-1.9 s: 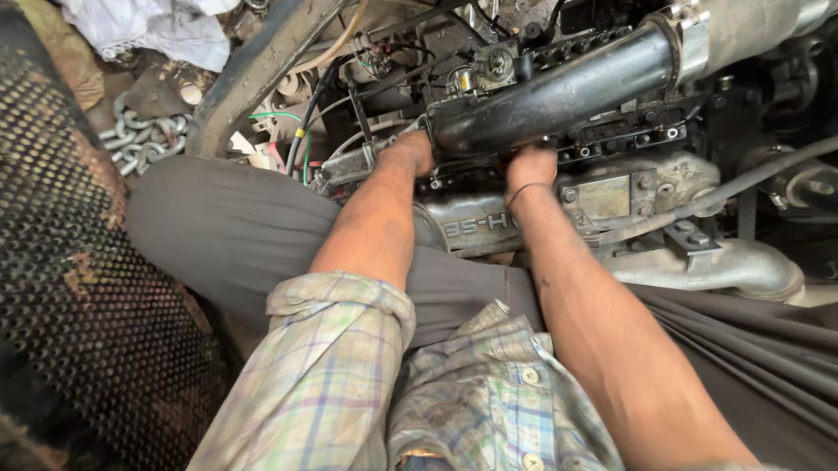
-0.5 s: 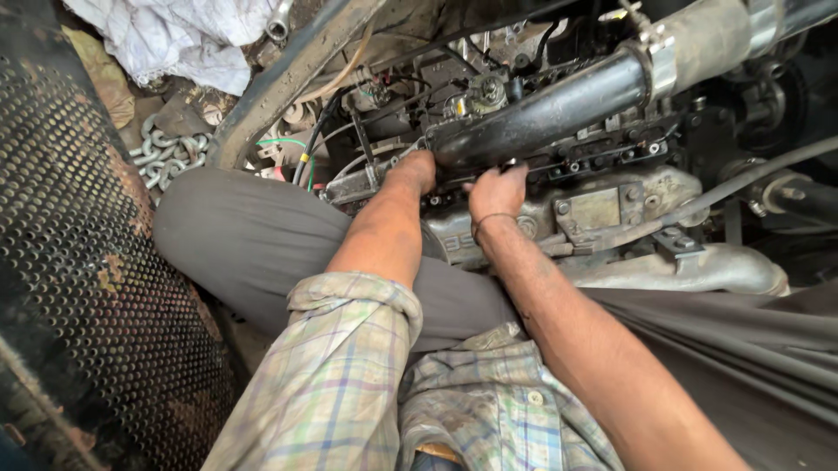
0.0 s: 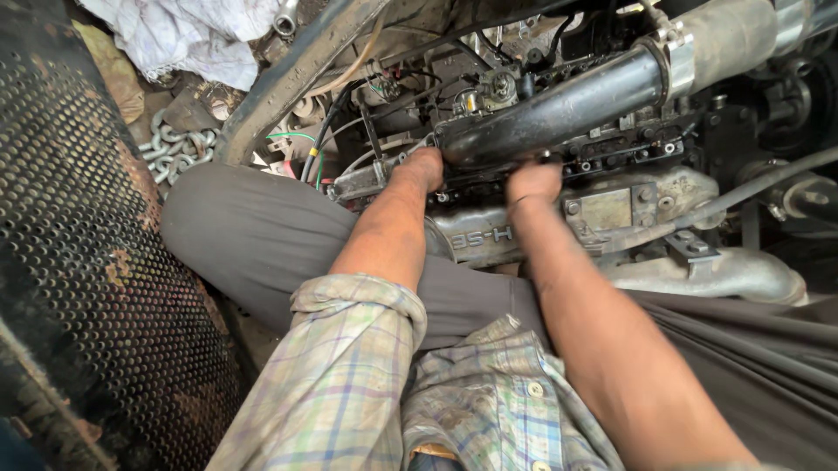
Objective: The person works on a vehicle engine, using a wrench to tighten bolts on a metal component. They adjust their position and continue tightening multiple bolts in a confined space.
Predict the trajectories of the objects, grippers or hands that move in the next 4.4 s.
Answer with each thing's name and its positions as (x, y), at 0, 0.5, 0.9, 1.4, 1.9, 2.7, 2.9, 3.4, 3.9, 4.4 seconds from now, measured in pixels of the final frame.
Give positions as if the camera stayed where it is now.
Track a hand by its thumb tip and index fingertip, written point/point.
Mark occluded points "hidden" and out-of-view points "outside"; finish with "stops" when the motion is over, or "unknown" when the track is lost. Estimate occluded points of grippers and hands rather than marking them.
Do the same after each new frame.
right hand: (523, 156)/(531, 146) (529, 146)/(523, 140) (524, 153)/(537, 149) (531, 152)/(537, 144) (528, 149)/(535, 138) (532, 143)/(532, 138) (527, 153)/(533, 140) (520, 153)/(539, 140) (523, 152)/(544, 138) (524, 150)/(546, 137)

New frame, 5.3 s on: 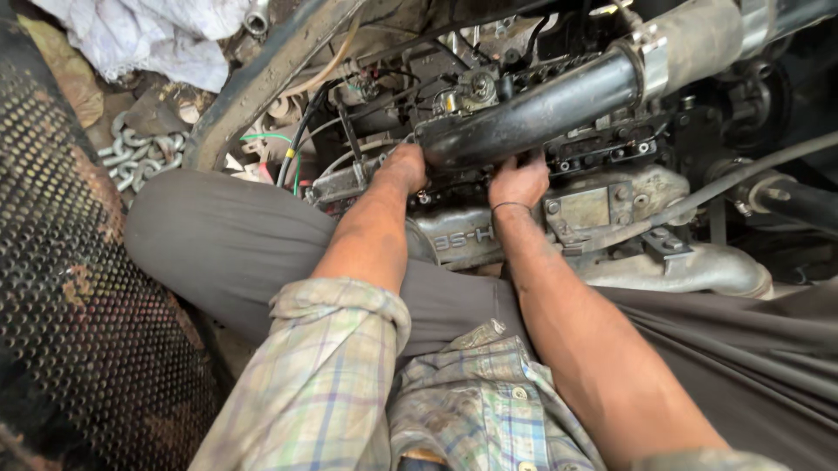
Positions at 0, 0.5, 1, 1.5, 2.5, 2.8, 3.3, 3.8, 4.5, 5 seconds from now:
left hand: (420, 181)/(418, 164) (420, 185)/(417, 171) (422, 187)/(418, 172) (421, 186)/(414, 172) (419, 181)/(417, 168) (426, 188)/(417, 170) (419, 184)/(416, 172) (416, 176)/(416, 167) (407, 187)/(410, 192) (415, 180)/(415, 171)
right hand: (507, 151)/(524, 139) (514, 148)/(520, 137) (514, 150)/(524, 141) (516, 153)/(524, 144) (515, 143)/(519, 142) (507, 152)/(515, 145) (514, 145)/(520, 143) (525, 143)/(544, 139) (521, 145)/(537, 136) (523, 148)/(537, 137)

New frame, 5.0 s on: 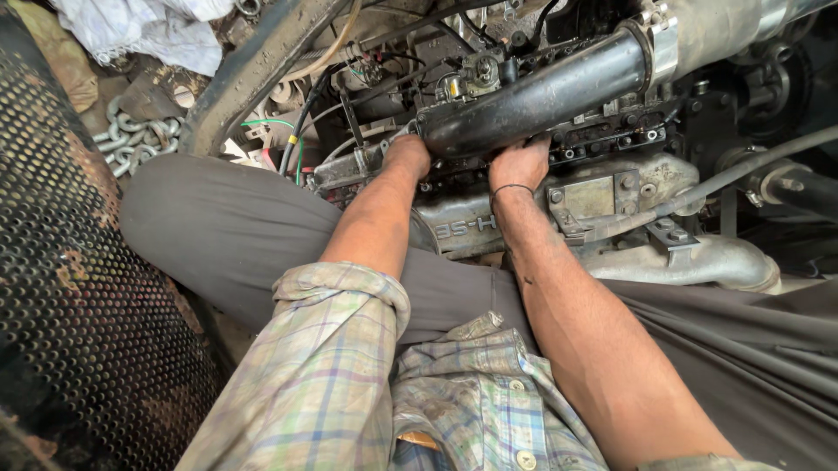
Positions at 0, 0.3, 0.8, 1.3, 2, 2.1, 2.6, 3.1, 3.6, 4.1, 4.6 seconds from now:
left hand: (416, 168)/(416, 158) (411, 172)/(413, 169) (415, 173)/(414, 175) (414, 156)/(414, 152) (412, 174)/(409, 173) (408, 175)/(408, 177) (410, 177)/(406, 176) (417, 176)/(412, 166) (423, 171)/(418, 155) stops
right hand: (525, 134)/(540, 123) (524, 136)/(543, 125) (526, 131)/(545, 124) (520, 123)/(535, 124) (545, 135)/(540, 127) (551, 138)/(542, 124) (526, 135)/(538, 136) (497, 136)/(505, 136) (520, 125)/(515, 128) (517, 132)/(511, 152) (518, 131)/(511, 138)

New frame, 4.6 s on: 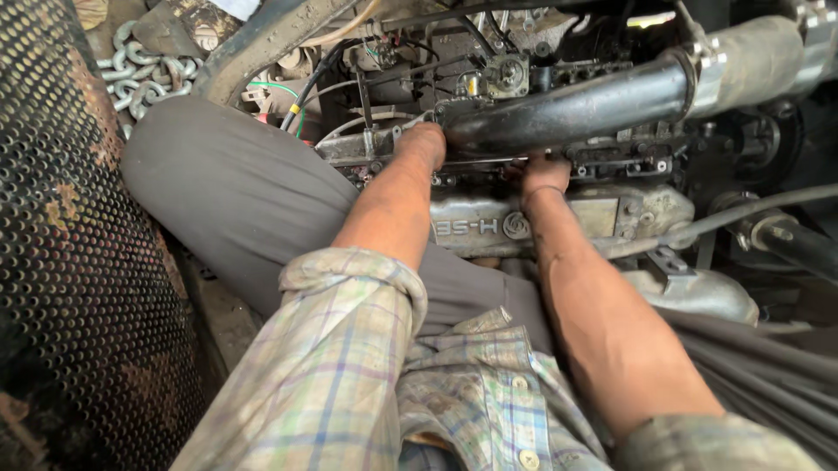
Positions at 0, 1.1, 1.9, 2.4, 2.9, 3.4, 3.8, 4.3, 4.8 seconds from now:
right hand: (536, 139)/(527, 145) (540, 143)/(545, 138) (536, 138)/(538, 139) (533, 132)/(525, 136) (528, 132)/(531, 138) (537, 127)/(535, 132) (535, 137)/(546, 136) (532, 137)/(524, 129) (540, 121)/(540, 115)

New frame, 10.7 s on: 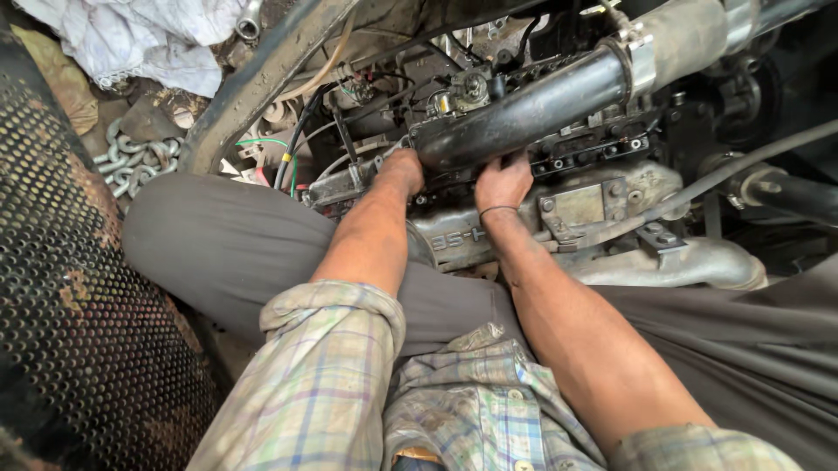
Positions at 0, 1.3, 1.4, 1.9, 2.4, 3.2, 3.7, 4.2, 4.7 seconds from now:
thin steel wrench: hidden hidden hidden hidden hidden (409, 139) (397, 83) (363, 144) (369, 161)
left hand: (416, 182)/(413, 168) (410, 184)/(412, 175) (408, 184)/(412, 180) (408, 184)/(411, 178) (407, 178)/(409, 174) (61, 208)/(12, 175) (262, 191)/(279, 183) (337, 195)/(337, 188) (354, 203)/(346, 202)
right hand: (499, 140)/(508, 137) (501, 132)/(499, 137) (502, 134)/(499, 140) (505, 139)/(504, 151) (498, 138)/(511, 135) (438, 116)/(440, 117) (429, 67)/(432, 59) (389, 131)/(391, 130) (386, 151)/(388, 152)

